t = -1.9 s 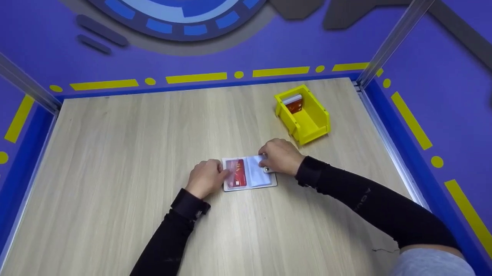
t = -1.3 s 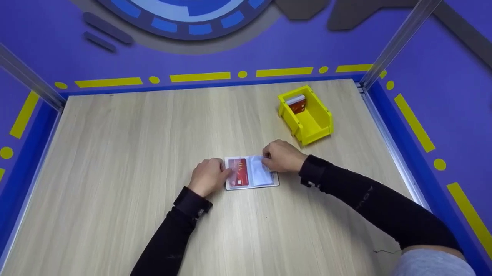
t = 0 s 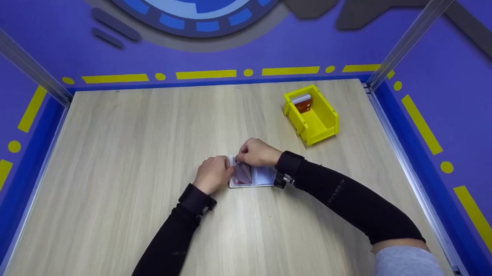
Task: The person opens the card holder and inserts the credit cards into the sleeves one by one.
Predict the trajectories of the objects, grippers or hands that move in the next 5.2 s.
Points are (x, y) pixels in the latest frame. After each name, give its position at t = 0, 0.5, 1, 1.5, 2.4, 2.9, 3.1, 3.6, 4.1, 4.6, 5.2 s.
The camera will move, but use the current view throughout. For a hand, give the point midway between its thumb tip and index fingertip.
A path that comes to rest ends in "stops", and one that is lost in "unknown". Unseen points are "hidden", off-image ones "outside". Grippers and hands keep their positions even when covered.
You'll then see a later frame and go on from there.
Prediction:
red credit card: (304, 107) (304, 107) (304, 107) hidden hidden (299, 105) (301, 106) (303, 104) (287, 99) (260, 169) (257, 170)
right hand: (243, 164) (240, 162) (245, 162) (288, 110) (302, 105) (306, 102) (304, 106) (308, 101) (292, 102) (268, 168) (267, 169)

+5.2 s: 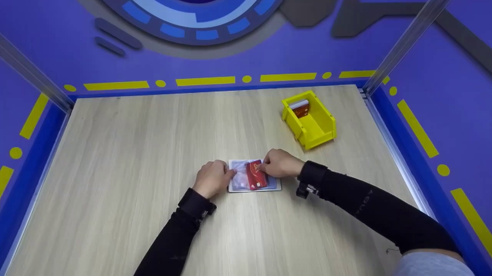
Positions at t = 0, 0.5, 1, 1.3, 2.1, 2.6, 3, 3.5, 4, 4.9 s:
red credit card: (256, 175) (251, 173) (242, 175) (240, 175) (241, 175) (241, 175) (241, 175) (241, 175) (241, 175) hidden
right hand: (266, 174) (260, 174) (254, 175) (254, 175) (269, 168) (267, 167) (271, 167) (256, 161) (242, 168) (247, 167)

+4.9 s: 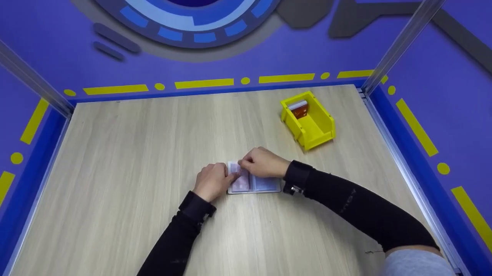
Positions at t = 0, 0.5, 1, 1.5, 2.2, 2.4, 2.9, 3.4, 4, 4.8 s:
red credit card: (300, 111) (298, 112) (297, 112) (295, 113) (300, 110) (299, 101) (261, 164) (260, 175) (252, 175) (244, 176)
right hand: (246, 169) (289, 116) (301, 114) (300, 110) (308, 108) (306, 106) (269, 160) (269, 171) (261, 173) (256, 174)

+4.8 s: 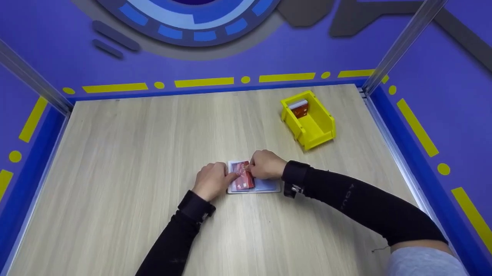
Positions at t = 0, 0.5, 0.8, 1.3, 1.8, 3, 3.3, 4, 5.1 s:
right hand: (255, 174) (254, 173) (254, 176) (261, 168) (260, 168) (247, 168) (243, 167) (247, 167) (301, 112)

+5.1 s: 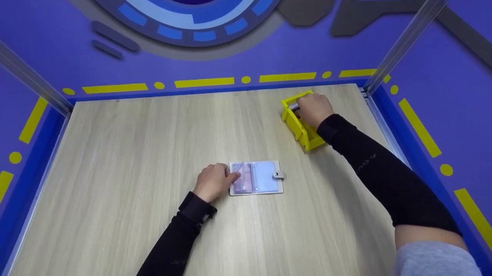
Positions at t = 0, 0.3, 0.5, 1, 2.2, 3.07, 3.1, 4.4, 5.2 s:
red credit card: hidden hidden hidden (297, 112) (296, 98) (260, 175) (259, 176) (246, 177) (243, 177)
right hand: (301, 112) (298, 110) (299, 111) (300, 110) (299, 102) (265, 172) (265, 172) (256, 179) (267, 171)

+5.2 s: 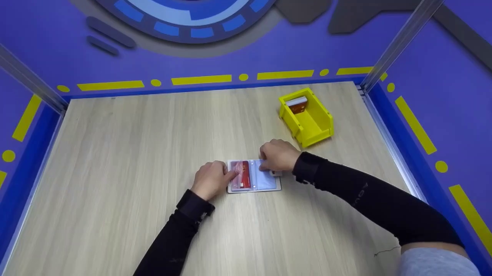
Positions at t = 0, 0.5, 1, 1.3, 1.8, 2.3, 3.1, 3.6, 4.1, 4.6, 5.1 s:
right hand: (265, 169) (261, 166) (265, 166) (255, 165) (245, 167) (244, 167) (265, 139) (300, 112) (297, 106) (296, 106) (301, 110)

